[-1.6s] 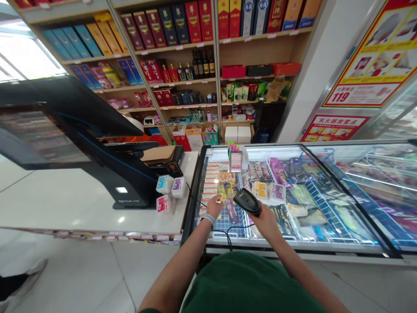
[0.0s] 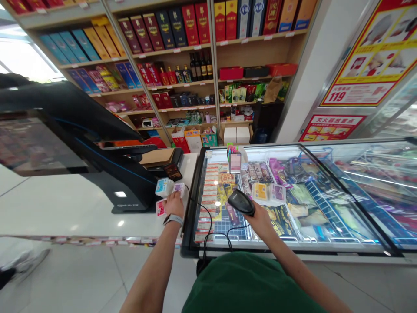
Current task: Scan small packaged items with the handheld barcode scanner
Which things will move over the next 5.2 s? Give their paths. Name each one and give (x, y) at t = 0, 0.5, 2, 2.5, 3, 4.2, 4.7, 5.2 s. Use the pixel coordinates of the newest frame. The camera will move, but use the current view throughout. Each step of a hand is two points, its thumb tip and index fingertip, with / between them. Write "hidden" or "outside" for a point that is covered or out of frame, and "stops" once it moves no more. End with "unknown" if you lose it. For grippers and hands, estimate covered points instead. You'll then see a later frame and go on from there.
small plastic box with purple label: (179, 189) (180, 190) (203, 196) (202, 202) hidden (204, 187) stops
left hand: (180, 198)/(180, 192) (176, 193)/(177, 186) (199, 197)/(196, 193) (200, 202)/(198, 201) unknown

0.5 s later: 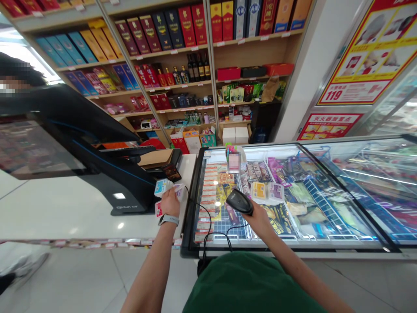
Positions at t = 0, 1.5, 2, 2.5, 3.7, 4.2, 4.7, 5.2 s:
small plastic box with purple label: (179, 190) (201, 196) (201, 202) hidden (203, 187) (202, 187) stops
left hand: (175, 194)/(176, 187) (198, 197)/(195, 194) (199, 202)/(197, 201) unknown

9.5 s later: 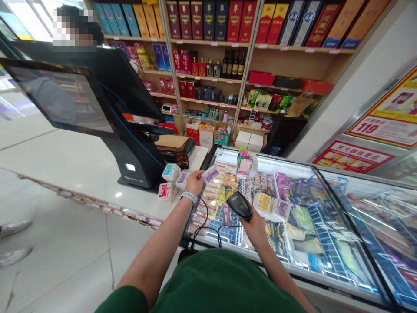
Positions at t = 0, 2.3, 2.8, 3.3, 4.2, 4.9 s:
black handheld barcode scanner: (240, 206) (263, 216) (260, 215) (255, 213) (242, 217) (238, 216)
small plastic box with purple label: (210, 174) (267, 202) stops
right hand: (242, 215)/(242, 207) (262, 225)/(263, 218) (259, 224)/(261, 218) (256, 223)/(257, 216) (243, 226)/(245, 218) (239, 225)/(241, 217)

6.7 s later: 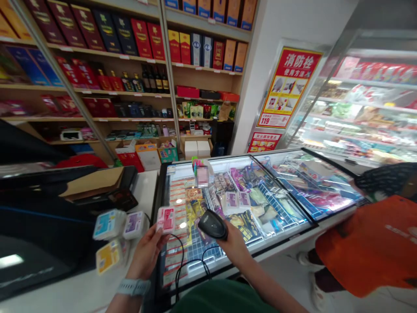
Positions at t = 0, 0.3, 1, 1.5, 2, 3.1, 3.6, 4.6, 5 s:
small plastic box with red label: (166, 219) (166, 218) (172, 211) (172, 210) (173, 208) (175, 209) stops
left hand: (166, 228)/(164, 222) (167, 230)/(161, 217) (169, 220)/(164, 210) (169, 218)/(166, 209) (170, 218)/(167, 207) (172, 219)/(169, 209) stops

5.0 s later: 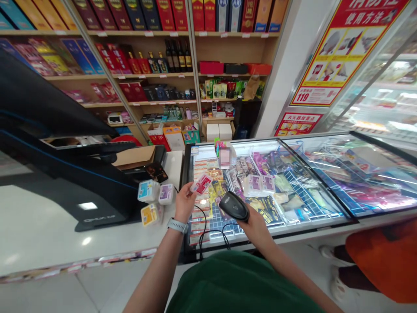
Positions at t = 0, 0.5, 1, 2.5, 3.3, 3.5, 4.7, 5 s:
black handheld barcode scanner: (234, 207) (234, 207) (235, 208) (253, 211) (250, 211) (248, 210) (231, 207) (231, 205)
small plastic box with red label: (202, 184) (202, 184) (201, 184) (255, 183) stops
left hand: (198, 192)/(195, 183) (198, 192)/(194, 183) (198, 192)/(194, 184) (254, 187)/(248, 185) (243, 191)/(241, 189) (237, 191)/(236, 189) (183, 207)/(182, 202) (166, 212)/(164, 204)
right hand: (239, 218)/(237, 208) (240, 219)/(237, 208) (239, 219)/(238, 209) (256, 222)/(254, 211) (252, 222)/(252, 214) (250, 221)/(250, 212) (233, 217)/(234, 207) (233, 216)/(233, 207)

